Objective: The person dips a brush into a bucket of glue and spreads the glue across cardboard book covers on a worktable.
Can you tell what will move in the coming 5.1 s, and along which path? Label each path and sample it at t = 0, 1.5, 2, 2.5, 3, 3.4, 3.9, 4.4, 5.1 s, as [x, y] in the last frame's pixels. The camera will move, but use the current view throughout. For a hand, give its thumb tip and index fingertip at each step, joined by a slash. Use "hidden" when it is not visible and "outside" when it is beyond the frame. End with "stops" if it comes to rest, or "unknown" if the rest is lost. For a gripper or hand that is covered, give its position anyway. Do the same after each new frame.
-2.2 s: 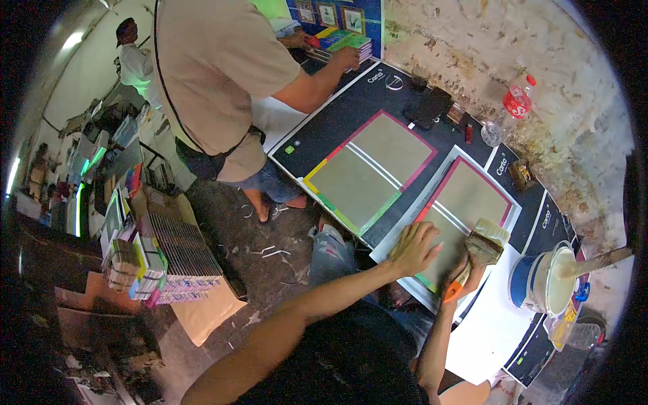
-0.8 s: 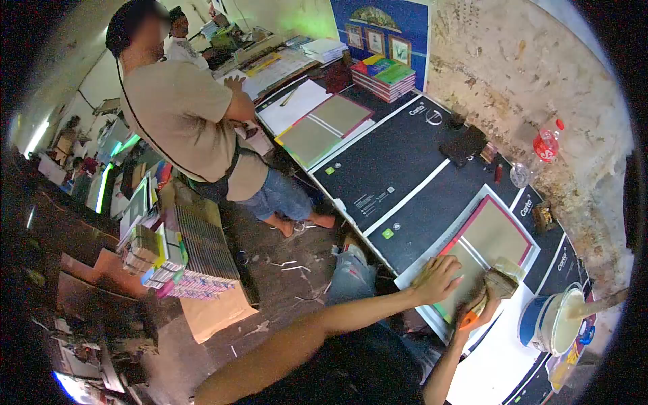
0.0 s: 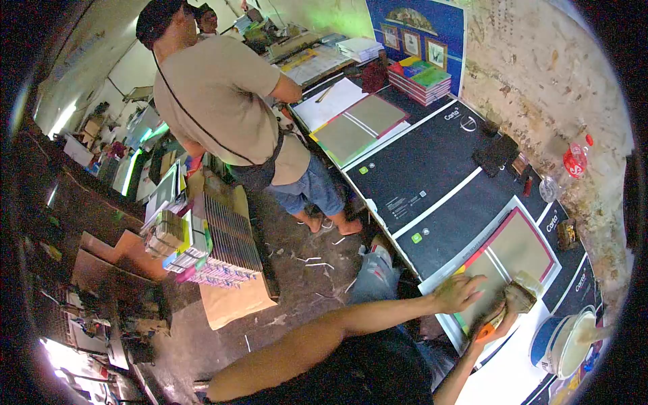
left hand: [480, 294]/[484, 277] [481, 294]/[484, 280] [481, 294]/[484, 282] [481, 294]/[483, 282] [479, 296]/[482, 283] [480, 294]/[481, 286] stops

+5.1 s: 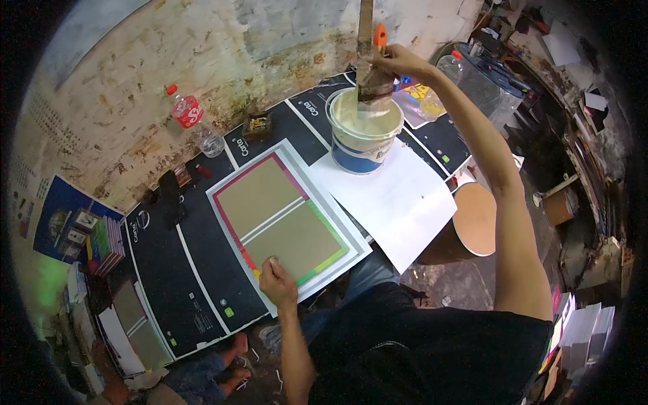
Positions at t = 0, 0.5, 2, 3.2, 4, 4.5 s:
wide glue brush with orange-tipped handle: [376, 73] [372, 91] [277, 182] [300, 262] [347, 238] [278, 233]
left hand: [274, 261]/[274, 258] [273, 262]/[274, 258] [253, 266]/[263, 264] [243, 281]/[261, 272] [252, 270]/[268, 274] [251, 271]/[268, 273]
right hand: [367, 63]/[374, 66] [354, 82]/[365, 91] [272, 183]/[273, 179] [306, 258]/[297, 257] [343, 238]/[350, 235] [276, 228]/[284, 219]

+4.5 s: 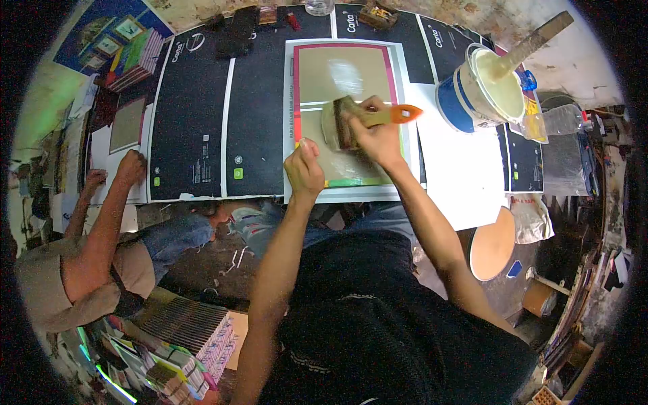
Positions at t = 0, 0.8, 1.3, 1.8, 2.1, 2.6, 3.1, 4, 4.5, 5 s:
wide glue brush with orange-tipped handle: [356, 120] [398, 97] [371, 119] [366, 144] [441, 155] [387, 48] [383, 32] [413, 85] [369, 92] [373, 82]
left hand: [304, 142]/[316, 155] [312, 140]/[315, 150] [305, 141]/[314, 153] [302, 141]/[313, 154] [304, 141]/[314, 152] [308, 139]/[317, 152] [314, 139]/[318, 152] stops
right hand: [359, 115]/[371, 112] [390, 88]/[399, 88] [364, 112]/[376, 114] [362, 141]/[374, 140] [430, 144]/[437, 148] [384, 45]/[392, 43] [374, 33]/[379, 30] [401, 81]/[408, 88] [356, 99]/[362, 101] [378, 85]/[370, 77]

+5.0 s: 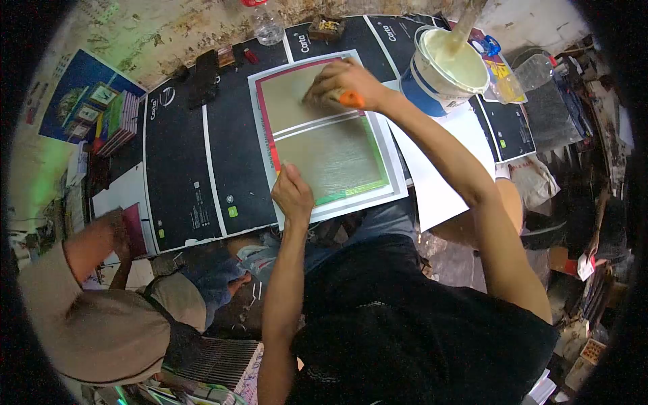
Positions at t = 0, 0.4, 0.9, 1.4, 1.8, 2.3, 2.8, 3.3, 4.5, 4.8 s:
wide glue brush with orange-tipped handle: [329, 96] [371, 89] [425, 110] [410, 165] [396, 159] [339, 64] [292, 28] [264, 59] [325, 26] [295, 31]
left hand: [291, 165]/[294, 168] [291, 164]/[294, 166] [286, 165]/[293, 170] [285, 168]/[295, 175] [287, 165]/[294, 172] [301, 171]/[304, 177] [297, 168]/[300, 174] stops
right hand: [334, 98]/[326, 93] [368, 100]/[365, 89] [408, 103]/[416, 110] [405, 159]/[410, 161] [394, 155]/[404, 151] [345, 68]/[339, 59] [295, 41]/[291, 36] [263, 66]/[258, 63] [328, 35]/[325, 27] [297, 50]/[291, 43]

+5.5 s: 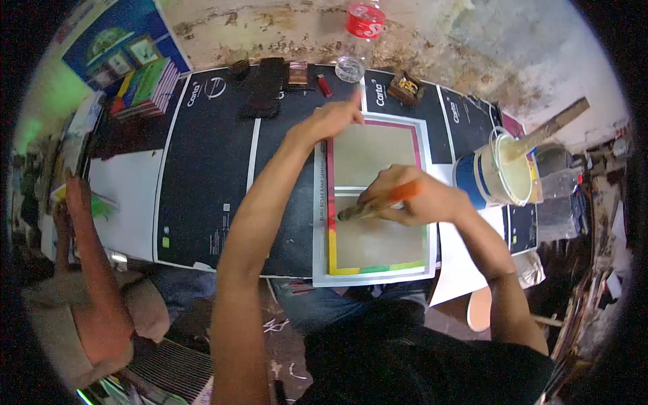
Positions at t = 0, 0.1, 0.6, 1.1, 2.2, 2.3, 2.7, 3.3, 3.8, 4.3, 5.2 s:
wide glue brush with orange-tipped handle: [371, 205] [361, 183] [340, 164] [343, 255] [365, 263] [358, 216] [369, 303] [355, 297] [351, 234] [386, 226] [450, 282]
left hand: [354, 106]/[354, 124] [372, 102]/[358, 131] [383, 108]/[363, 126] [386, 117]/[363, 119] [385, 123]/[363, 122] [386, 126]/[364, 124] [383, 122]/[361, 122] [381, 119]/[370, 108] [383, 119]/[363, 111] [388, 126]/[360, 122] [388, 131]/[356, 126]
right hand: [385, 202]/[376, 192] [371, 189]/[360, 174] [351, 178]/[340, 164] [358, 265]/[343, 253] [362, 268]/[353, 254] [360, 237]/[352, 219] [365, 306]/[355, 285] [360, 301]/[344, 283] [365, 248]/[350, 228] [396, 237]/[383, 223] [455, 284]/[439, 275]

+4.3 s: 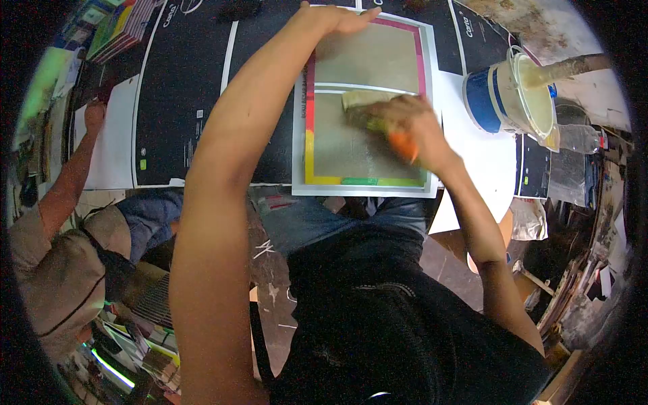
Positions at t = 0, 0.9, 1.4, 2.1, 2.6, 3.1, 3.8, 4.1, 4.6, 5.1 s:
wide glue brush with orange-tipped handle: [377, 120] [455, 203] [494, 198] [425, 86] [498, 76] [429, 37] outside outside [367, 51] [452, 57]
left hand: [381, 12]/[350, 14] [382, 18]/[346, 18] [354, 32]/[338, 20] [344, 154]/[329, 110] [367, 170]/[363, 125] [371, 173]/[365, 127] [366, 168]/[361, 126] [357, 161]/[348, 116] [345, 167]/[330, 123] [345, 169]/[328, 123]
right hand: [389, 136]/[373, 116] [461, 207]/[441, 191] [493, 204]/[490, 192] [425, 79]/[436, 86] [491, 74]/[498, 72] [430, 36]/[426, 26] outside outside [383, 76]/[385, 64] [447, 81]/[452, 75]

